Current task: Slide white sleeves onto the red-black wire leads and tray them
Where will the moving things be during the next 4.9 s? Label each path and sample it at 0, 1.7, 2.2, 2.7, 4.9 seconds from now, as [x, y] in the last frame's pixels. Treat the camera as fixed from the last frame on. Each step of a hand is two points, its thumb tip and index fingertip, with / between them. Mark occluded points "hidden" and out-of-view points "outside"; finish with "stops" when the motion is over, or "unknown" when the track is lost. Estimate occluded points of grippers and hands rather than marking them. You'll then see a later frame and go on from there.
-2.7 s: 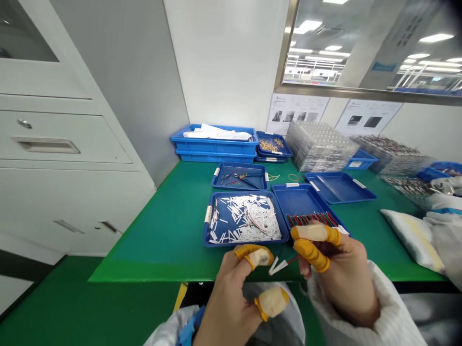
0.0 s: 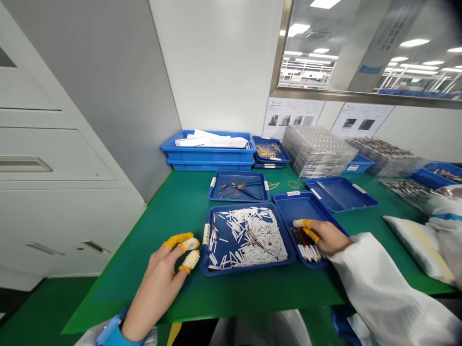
red-black wire lead: hidden hidden hidden [245, 238] [276, 216]
right hand: [308, 230]/[292, 226] [306, 243]/[301, 232] [309, 237]/[299, 224] [310, 235]/[302, 220] [347, 244]/[343, 238]

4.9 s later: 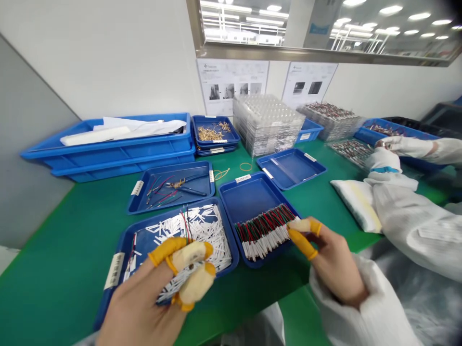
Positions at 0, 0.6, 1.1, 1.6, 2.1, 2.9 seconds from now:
red-black wire lead: [189, 236] [250, 198] [250, 201] stops
left hand: [200, 271]/[204, 260] [238, 221]/[246, 225] [243, 222]/[250, 225] stops
right hand: [288, 239]/[285, 232] [290, 226]/[280, 220] [302, 236]/[283, 226] [276, 249]/[263, 239] [266, 258]/[244, 241] [265, 257]/[244, 236]

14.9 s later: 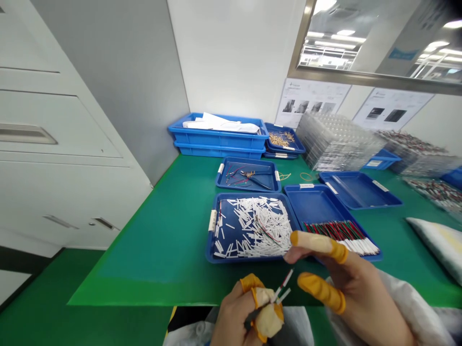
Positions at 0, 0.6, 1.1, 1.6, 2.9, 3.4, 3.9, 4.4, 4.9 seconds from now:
red-black wire lead: [278, 293] [296, 281] [309, 275] [308, 282] hidden hidden hidden hidden hidden
red-black wire lead: [220, 214] [220, 214] [220, 214] [220, 214] [220, 214] [220, 214] [220, 214] [231, 218] [243, 222]
white sleeve: [287, 278] [283, 292] [296, 287] [299, 294] hidden hidden hidden hidden hidden
white sleeve: [284, 295] [290, 292] [300, 290] hidden hidden hidden hidden hidden hidden
left hand: [270, 311]/[280, 307] [287, 318]/[279, 271] [284, 303]/[279, 275] [289, 295]/[288, 318] unknown
right hand: [297, 279]/[294, 251] [295, 276]/[297, 287] [318, 265]/[319, 259] [307, 277]/[307, 293] [331, 222]/[326, 209] [331, 219]/[314, 212] [330, 214]/[314, 204] [297, 280]/[283, 271] [285, 261]/[277, 254]

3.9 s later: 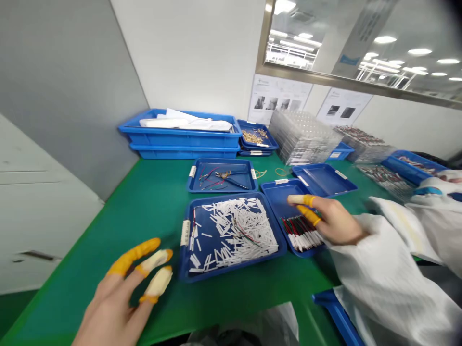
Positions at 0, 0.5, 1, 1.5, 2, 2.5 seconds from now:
red-black wire lead: [193, 223] [206, 227] [221, 232] [252, 278] [262, 284] [266, 294]
left hand: [160, 278]/[169, 252] [195, 230]/[197, 232] [201, 251]/[216, 243] [238, 302]/[247, 283] [250, 311]/[252, 322] [239, 328]/[247, 335]
right hand: [305, 211]/[290, 202] [279, 285]/[266, 278] [267, 267]/[258, 261] [258, 282]/[261, 281] [280, 281]/[277, 284] [277, 292]/[280, 287]

